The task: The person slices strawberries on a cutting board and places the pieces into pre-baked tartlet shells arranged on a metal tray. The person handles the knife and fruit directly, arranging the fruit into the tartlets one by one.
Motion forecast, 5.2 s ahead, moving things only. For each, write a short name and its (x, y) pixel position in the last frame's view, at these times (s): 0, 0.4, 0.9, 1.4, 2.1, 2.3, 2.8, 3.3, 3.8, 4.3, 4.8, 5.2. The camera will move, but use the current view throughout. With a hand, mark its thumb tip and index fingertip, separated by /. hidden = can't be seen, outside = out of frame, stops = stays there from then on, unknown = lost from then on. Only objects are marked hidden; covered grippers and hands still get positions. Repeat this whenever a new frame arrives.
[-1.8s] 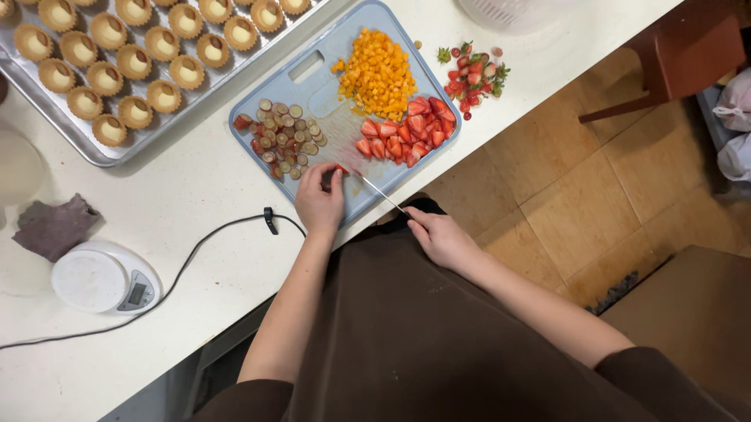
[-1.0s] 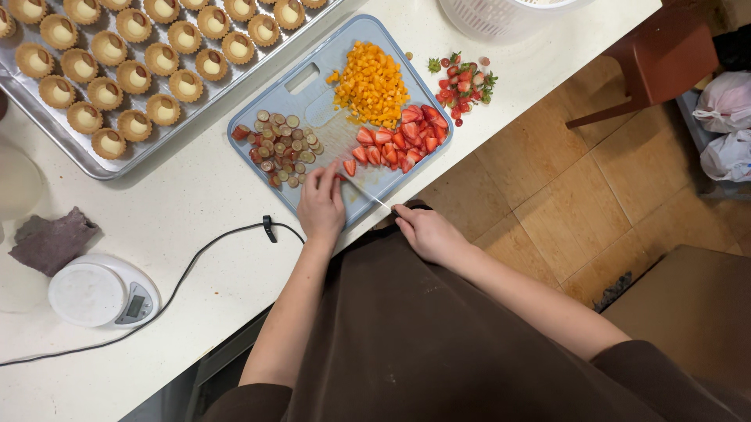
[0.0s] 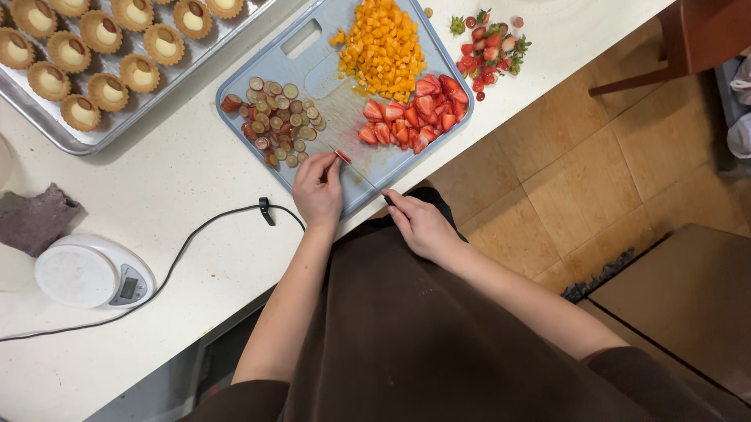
black-handled knife: (378, 191) (370, 184) (388, 200) (385, 190) (379, 191) (375, 193) (376, 193) (372, 191) (373, 193) (406, 205) (439, 185) (479, 170)
strawberry piece: (341, 157) (341, 159) (343, 158) (346, 145) (341, 157) (340, 158) (340, 159) (339, 160) (340, 159) (366, 174) (392, 153) hidden
left hand: (337, 159)/(334, 158) (336, 160)/(333, 159) (336, 159)/(330, 155) (336, 165)/(345, 147) (336, 161)/(334, 156) (336, 160)/(332, 157) (336, 162)/(332, 160) (334, 163)/(332, 160) (333, 162)/(330, 161) (333, 159)/(330, 155) (345, 169)/(338, 156) (399, 172)/(405, 140)
right hand: (391, 211)/(383, 191) (383, 204)/(378, 184) (405, 220)/(400, 202) (402, 210)/(398, 191) (398, 213)/(392, 196) (391, 212)/(385, 194) (393, 213)/(387, 195) (388, 208)/(382, 190) (389, 209)/(382, 190) (423, 220)/(418, 205) (448, 198)/(441, 179) (480, 183)/(471, 164)

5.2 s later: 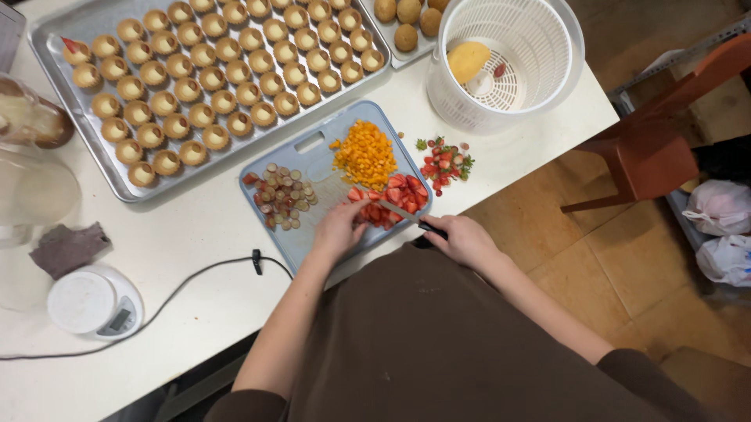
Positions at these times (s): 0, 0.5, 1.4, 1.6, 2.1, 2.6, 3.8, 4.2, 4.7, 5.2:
black-handled knife: (417, 220) (466, 205) (510, 177) (499, 166) (474, 153) stops
left hand: (364, 226)/(369, 200) (365, 214)/(359, 186) (394, 175)/(391, 167) (369, 187)/(366, 181) (282, 228)/(273, 223) (96, 297)/(57, 285) outside (93, 288)/(84, 256) (255, 230)/(246, 232) (255, 230)/(243, 238)
right hand: (428, 236)/(421, 221) (470, 221)/(461, 206) (510, 204)/(513, 188) (504, 188)/(506, 169) (436, 184)/(436, 173) (436, 169)/(432, 157) (401, 192)/(403, 178) (420, 182)/(419, 171) (392, 162)/(402, 140) (391, 143)/(394, 149)

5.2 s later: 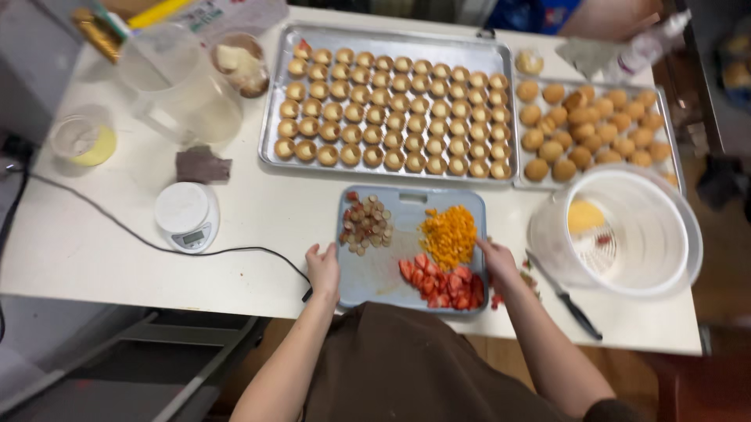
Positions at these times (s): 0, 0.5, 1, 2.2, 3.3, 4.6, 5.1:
blue cutting board with chopped fruit: (412, 250) (410, 266) (464, 282) (658, 208) stops
pile of strawberry tops and scraps: (527, 282) (527, 282) (527, 282) (527, 282) (527, 282) (519, 246) (523, 237)
left hand: (332, 245)/(317, 246) (322, 257)/(315, 252) (371, 245)/(366, 226) (469, 181)/(467, 179) (326, 274)/(329, 268) (401, 241)/(403, 234) (400, 240)/(402, 236)
right hand: (481, 239)/(480, 246) (497, 254)/(484, 257) (578, 303)/(554, 297) outside (457, 265)/(473, 253) (486, 232)/(497, 225) (513, 220)/(517, 223)

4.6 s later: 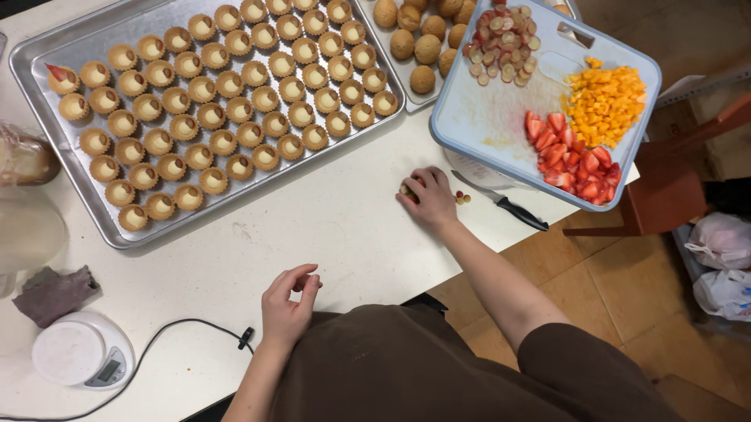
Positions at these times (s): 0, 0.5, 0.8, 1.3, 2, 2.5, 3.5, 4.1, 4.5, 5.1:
pile of strawberry tops and scraps: (434, 195) (435, 182) (439, 190) (453, 199) (470, 198) (472, 189) stops
left hand: (315, 277)/(314, 267) (314, 274)/(314, 266) (352, 249)/(348, 239) (466, 202)/(450, 174) (455, 195)/(430, 169) (350, 219)/(369, 198) (237, 241)/(224, 230) (225, 234)/(204, 212) (229, 244)/(207, 220) (246, 307)/(214, 274)
right hand: (398, 198)/(406, 184) (418, 175)/(423, 175) (457, 167)/(459, 168) (451, 207)/(454, 190) (484, 206)/(484, 197) (435, 206)/(438, 206) (382, 193)/(382, 178) (332, 154)/(332, 167) (333, 162)/(336, 173) (348, 214)/(352, 226)

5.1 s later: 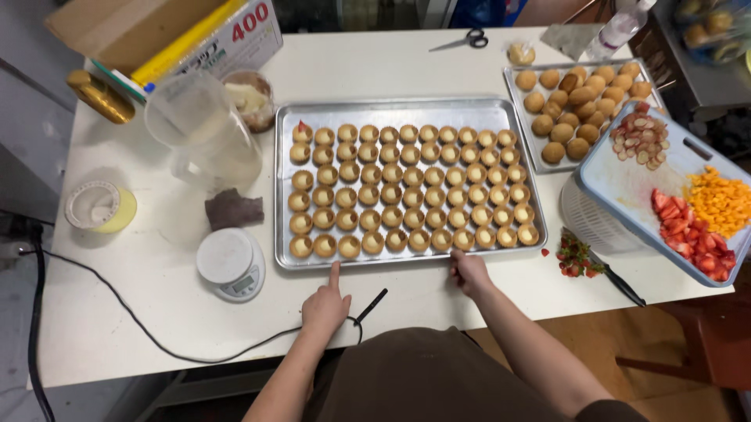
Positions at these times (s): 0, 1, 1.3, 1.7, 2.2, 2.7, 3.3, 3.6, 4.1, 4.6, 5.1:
handful of strawberry slices: hidden hidden hidden hidden hidden hidden (727, 269) (718, 245) (739, 237) (633, 233) (505, 243)
left hand: (348, 299)/(332, 260) (345, 332)/(331, 301) (348, 334)/(333, 301) (373, 321)/(363, 296) (400, 315)/(389, 294) (401, 309)/(394, 289) (471, 277)/(475, 260) (526, 272)/(527, 254) (627, 261)/(628, 244) (616, 213)/(644, 224) (490, 224)/(507, 220)
right hand: (452, 251)/(454, 262) (457, 292)/(462, 308) (473, 295)/(469, 306) (562, 261)/(563, 249) (551, 252)/(547, 246) (585, 259)/(587, 249) (706, 261)/(739, 256) (698, 242)/(727, 231) (734, 235)/(740, 229) (635, 240)/(632, 227) (521, 236)/(513, 217)

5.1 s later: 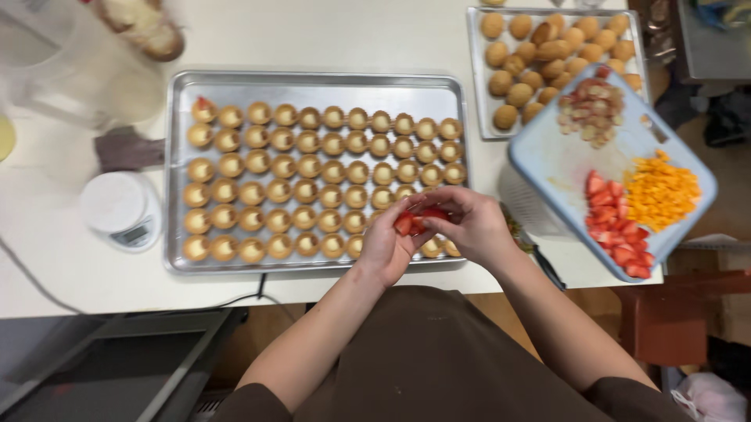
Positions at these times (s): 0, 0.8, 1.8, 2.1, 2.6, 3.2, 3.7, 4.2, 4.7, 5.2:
handful of strawberry slices: (412, 223) (261, 215) (234, 196) stops
pointed strawberry slice: hidden (269, 206) (259, 114) (260, 109) (249, 118) (247, 123) (237, 120) stops
small strawberry slice: hidden hidden hidden hidden hidden hidden hidden hidden (258, 183) (275, 162)
left hand: (402, 200)/(421, 198) (261, 207)/(269, 199) (235, 189)/(240, 185) (234, 189)/(240, 184) (233, 189)/(239, 185) (232, 189)/(239, 185) (238, 184)/(244, 178) (244, 186)/(252, 178) (249, 185)/(251, 179) (243, 186)/(245, 181)
right hand: (427, 218)/(423, 196) (278, 207)/(274, 195) (263, 114)/(260, 108) (260, 111)/(259, 107) (252, 114)/(247, 111) (248, 119)/(248, 118) (243, 173)/(240, 165) (249, 186)/(246, 177) (259, 192)/(257, 180) (272, 151)/(273, 154)

